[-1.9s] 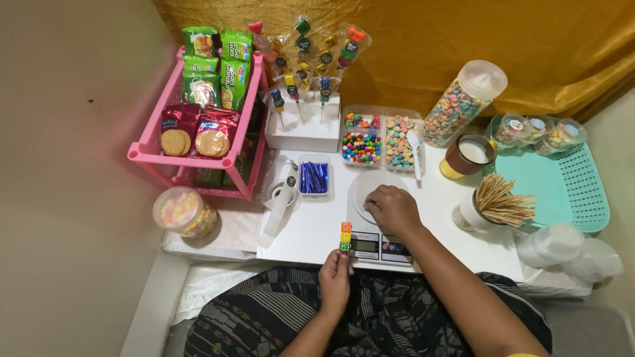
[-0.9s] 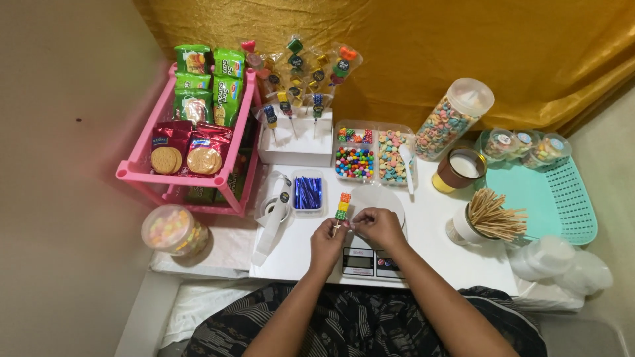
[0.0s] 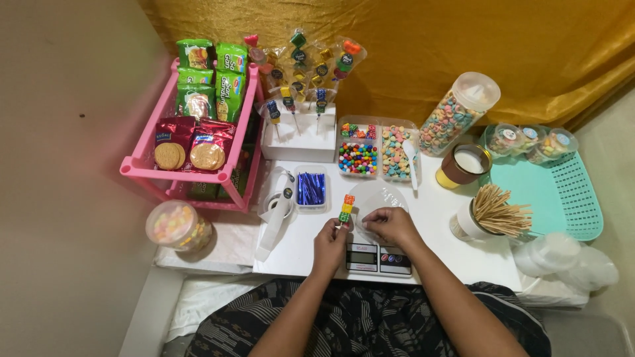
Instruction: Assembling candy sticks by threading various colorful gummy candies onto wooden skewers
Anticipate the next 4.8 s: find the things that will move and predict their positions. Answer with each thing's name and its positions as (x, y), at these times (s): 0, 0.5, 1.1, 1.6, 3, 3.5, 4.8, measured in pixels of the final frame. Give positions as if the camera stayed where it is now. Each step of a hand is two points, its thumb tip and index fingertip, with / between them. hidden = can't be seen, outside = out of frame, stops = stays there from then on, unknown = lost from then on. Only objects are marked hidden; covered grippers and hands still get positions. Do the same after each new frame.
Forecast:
skewer with orange, yellow and green gummies: (344, 215) (341, 216) (338, 218) (338, 219) (338, 223) (339, 223) (360, 233)
small clear plastic bag: (373, 213) (365, 211) (366, 212) (364, 209) (375, 215) (374, 214) (391, 208)
left hand: (344, 228)/(347, 228) (347, 228)/(347, 229) (344, 229)/(347, 234) (347, 230)/(347, 232) (349, 234)/(351, 239) (352, 234)/(351, 241) (355, 238)/(361, 253)
right hand: (368, 227)/(368, 221) (359, 236)/(357, 228) (366, 229)/(363, 222) (360, 236)/(355, 229) (372, 210)/(375, 216) (371, 213)/(371, 211) (394, 189)/(396, 193)

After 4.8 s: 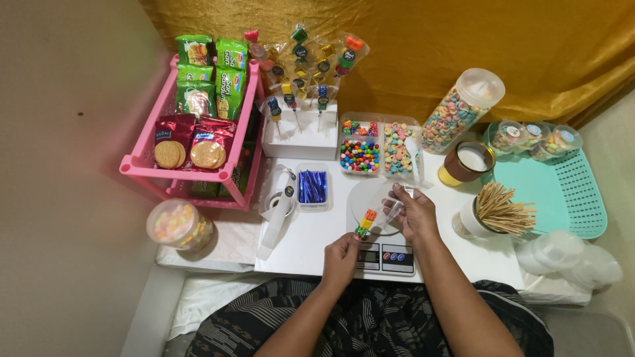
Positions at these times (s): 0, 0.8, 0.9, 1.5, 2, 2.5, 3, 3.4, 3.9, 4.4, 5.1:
right hand: (397, 186)/(399, 190) (389, 189)/(389, 188) (392, 189)/(392, 189) (398, 186)/(400, 190) (395, 187)/(397, 192) (391, 190)/(391, 190) (381, 198)/(386, 180) (386, 195)/(392, 186) (382, 197)/(389, 188) (387, 194)/(385, 190) (384, 206)/(382, 194)

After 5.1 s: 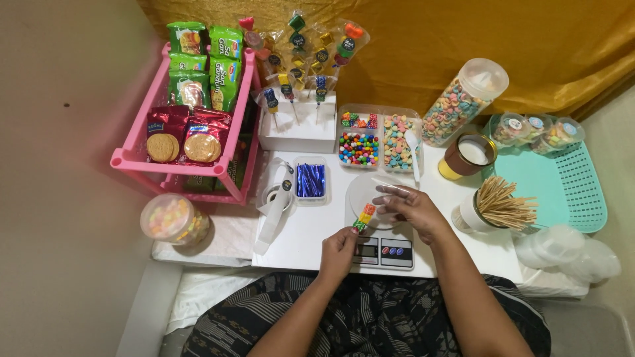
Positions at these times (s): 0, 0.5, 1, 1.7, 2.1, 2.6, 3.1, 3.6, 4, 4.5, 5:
skewer with orange, yellow and green gummies: (361, 224) (368, 231) (381, 241) (372, 261) (353, 235) (350, 206) (347, 198) (348, 195) (345, 195) (346, 179) (352, 212)
small clear plastic bag: (385, 191) (377, 205) (386, 216) (363, 246) (344, 226) (346, 197) (343, 189) (344, 188) (340, 188) (342, 173) (351, 203)
left hand: (354, 230)/(362, 237) (364, 238)/(372, 239) (381, 250)/(385, 252) (360, 241)/(364, 243) (339, 218)/(336, 215) (357, 212)/(350, 207) (355, 212)/(352, 207) (355, 211)/(352, 205) (354, 213)/(353, 204) (355, 195)/(360, 192) (352, 224)/(354, 227)
right hand: (383, 200)/(381, 189) (374, 216)/(376, 208) (385, 232)/(382, 216) (367, 254)/(372, 223) (384, 267)/(379, 261) (373, 244)/(371, 236) (372, 244)/(371, 234) (373, 242)/(373, 231) (373, 242)/(372, 231) (368, 223)/(367, 214) (374, 217)/(378, 195)

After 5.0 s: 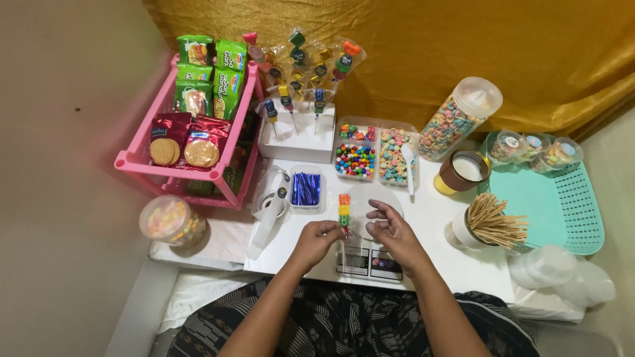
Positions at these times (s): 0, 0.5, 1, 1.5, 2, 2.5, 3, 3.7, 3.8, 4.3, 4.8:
skewer with orange, yellow and green gummies: (344, 218) (359, 228) (363, 217) (364, 212) (359, 224) (361, 229) (363, 233) (357, 225) (356, 223) (346, 210) (344, 198)
small clear plastic bag: (344, 209) (363, 218) (366, 210) (367, 205) (363, 213) (367, 216) (367, 219) (356, 215) (356, 215) (346, 203) (343, 192)
left hand: (343, 231)/(346, 233) (354, 243)/(355, 235) (360, 229)/(360, 230) (360, 222)/(360, 225) (354, 235)/(358, 234) (357, 240)/(361, 238) (361, 244)/(364, 239) (356, 240)/(359, 234) (355, 238)/(359, 231) (345, 225)/(347, 218) (347, 215)/(346, 206)
right hand: (365, 225)/(371, 203) (359, 226)/(366, 213) (357, 226)/(366, 211) (359, 222)/(364, 216) (361, 214)/(364, 205) (364, 219)/(368, 207) (368, 225)/(368, 213) (362, 256)/(359, 244) (361, 254)/(359, 237) (355, 262)/(353, 258) (359, 247)/(355, 242)

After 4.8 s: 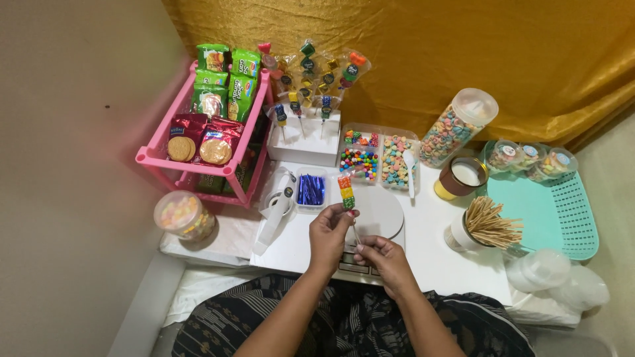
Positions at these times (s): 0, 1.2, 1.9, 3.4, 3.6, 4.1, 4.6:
skewer with orange, yellow and green gummies: (348, 201) (354, 202) (363, 218) (366, 226) (368, 223) (375, 228) (372, 227)
small clear plastic bag: (347, 195) (352, 194) (363, 209) (367, 216) (367, 213) (375, 219) (373, 218)
left hand: (351, 217)/(350, 208) (354, 215)/(352, 209) (359, 233)/(360, 229) (363, 241)/(365, 237) (368, 238)/(366, 234) (373, 242)/(373, 238) (373, 240)/(373, 236)
right hand: (361, 249)/(358, 244) (358, 256)/(363, 221) (370, 250)/(370, 235) (375, 255)/(373, 237) (380, 243)/(378, 232) (387, 232)/(383, 234) (388, 233)/(382, 235)

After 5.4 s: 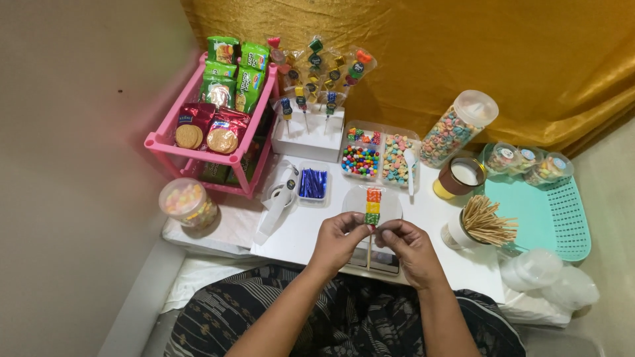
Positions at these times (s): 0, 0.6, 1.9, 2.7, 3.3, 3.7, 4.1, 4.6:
skewer with orange, yellow and green gummies: (372, 217) (374, 222) (379, 224) (379, 223) (385, 225) (372, 217) (365, 213) (363, 207)
small clear plastic bag: (373, 208) (374, 213) (383, 214) (379, 212) (386, 215) (374, 209) (367, 205) (363, 199)
left hand: (374, 228)/(372, 225) (375, 233)/(374, 228) (375, 235)/(378, 229) (381, 237)/(382, 234) (383, 238)/(387, 232) (368, 228)/(369, 219) (362, 225)/(363, 217) (357, 221)/(360, 216)
right hand: (383, 234)/(380, 228) (390, 235)/(383, 230) (394, 232)/(389, 234) (395, 240)/(397, 217) (390, 237)/(391, 228) (372, 238)/(371, 229) (365, 230)/(364, 225) (364, 231)/(362, 227)

